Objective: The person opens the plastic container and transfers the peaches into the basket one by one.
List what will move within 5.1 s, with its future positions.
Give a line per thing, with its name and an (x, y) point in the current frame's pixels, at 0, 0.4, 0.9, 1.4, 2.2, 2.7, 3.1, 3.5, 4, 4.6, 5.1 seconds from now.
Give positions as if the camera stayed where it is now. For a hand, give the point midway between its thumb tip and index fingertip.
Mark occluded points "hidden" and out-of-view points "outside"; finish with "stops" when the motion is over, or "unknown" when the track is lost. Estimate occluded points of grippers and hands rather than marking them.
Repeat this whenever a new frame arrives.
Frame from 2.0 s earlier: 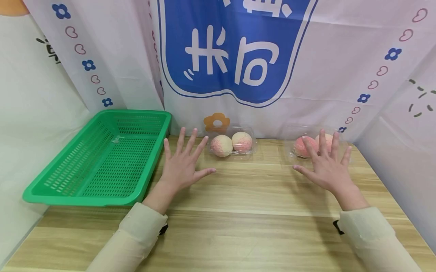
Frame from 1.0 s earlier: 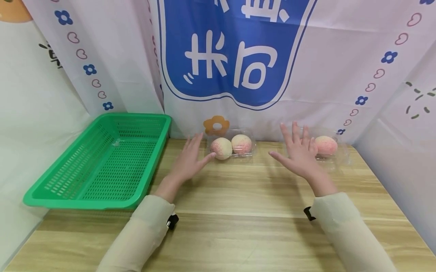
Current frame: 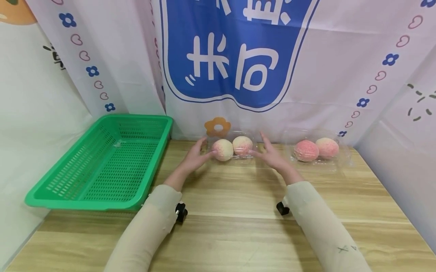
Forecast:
clear plastic clamshell container: (232, 147) (232, 148) (233, 148) (233, 147) (236, 146) (240, 150) (240, 158) (238, 165) (236, 175) (235, 180) (235, 183)
cream and pink peach: (223, 150) (223, 150) (223, 151) (223, 150) (225, 150) (227, 154) (229, 162) (225, 170) (222, 178) (223, 185) (223, 188)
cream and pink peach: (243, 146) (242, 146) (242, 146) (243, 147) (247, 145) (251, 150) (254, 158) (251, 166) (247, 175) (249, 181) (248, 183)
left hand: (205, 143) (206, 148) (207, 149) (208, 150) (210, 148) (211, 153) (211, 161) (207, 169) (204, 179) (204, 184) (204, 186)
right hand: (250, 140) (247, 146) (246, 147) (246, 148) (250, 146) (256, 152) (259, 160) (257, 169) (255, 178) (255, 183) (254, 186)

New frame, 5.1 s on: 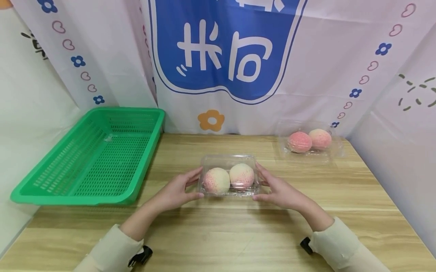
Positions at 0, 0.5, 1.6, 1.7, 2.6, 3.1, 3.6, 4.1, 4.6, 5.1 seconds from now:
left hand: (198, 180) (193, 179) (195, 187) stops
right hand: (248, 179) (244, 173) (204, 182) (204, 183) (202, 182) (205, 186) (229, 180) (238, 183) stops

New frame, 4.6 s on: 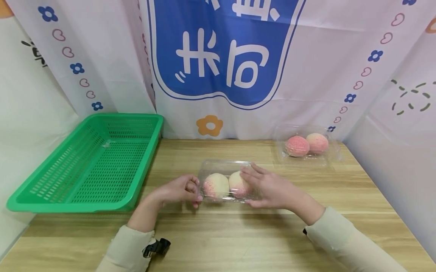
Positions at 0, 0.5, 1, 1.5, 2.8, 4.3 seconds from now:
right hand: (237, 187) (238, 187) (239, 187) (241, 190) (243, 183) (245, 161)

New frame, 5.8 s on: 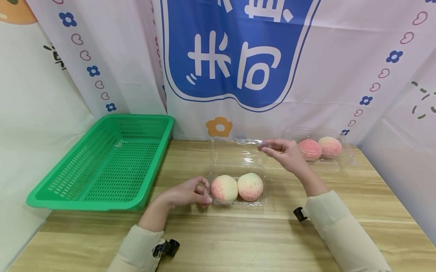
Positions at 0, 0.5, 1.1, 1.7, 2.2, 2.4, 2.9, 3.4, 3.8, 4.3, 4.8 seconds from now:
right hand: (254, 148) (256, 147) (256, 145) (255, 146) (255, 147) (255, 148) (254, 152) (254, 155) (257, 159) (258, 174) (257, 176)

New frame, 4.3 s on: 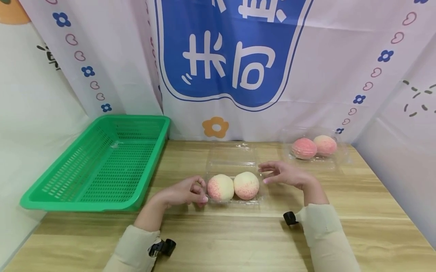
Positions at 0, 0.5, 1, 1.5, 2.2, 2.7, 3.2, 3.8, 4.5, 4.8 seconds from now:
left hand: (200, 193) (201, 193) (198, 171) (212, 174) (219, 182) (221, 186) (223, 187) (221, 184) (219, 181) (218, 181)

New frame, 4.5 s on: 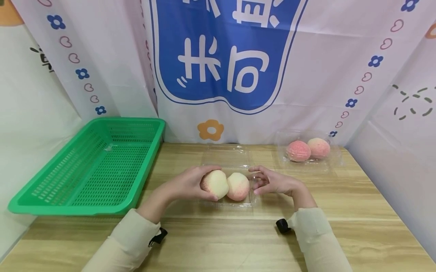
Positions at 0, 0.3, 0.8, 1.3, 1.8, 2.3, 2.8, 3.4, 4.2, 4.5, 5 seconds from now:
cream and pink peach: (215, 184) (213, 184) (203, 179) (184, 171) (167, 161) (149, 147) (137, 137) (135, 135) (132, 139) (133, 143) (136, 151)
left hand: (214, 184) (213, 183) (203, 179) (185, 172) (168, 162) (149, 148) (137, 137) (135, 133) (132, 137) (133, 141) (135, 148)

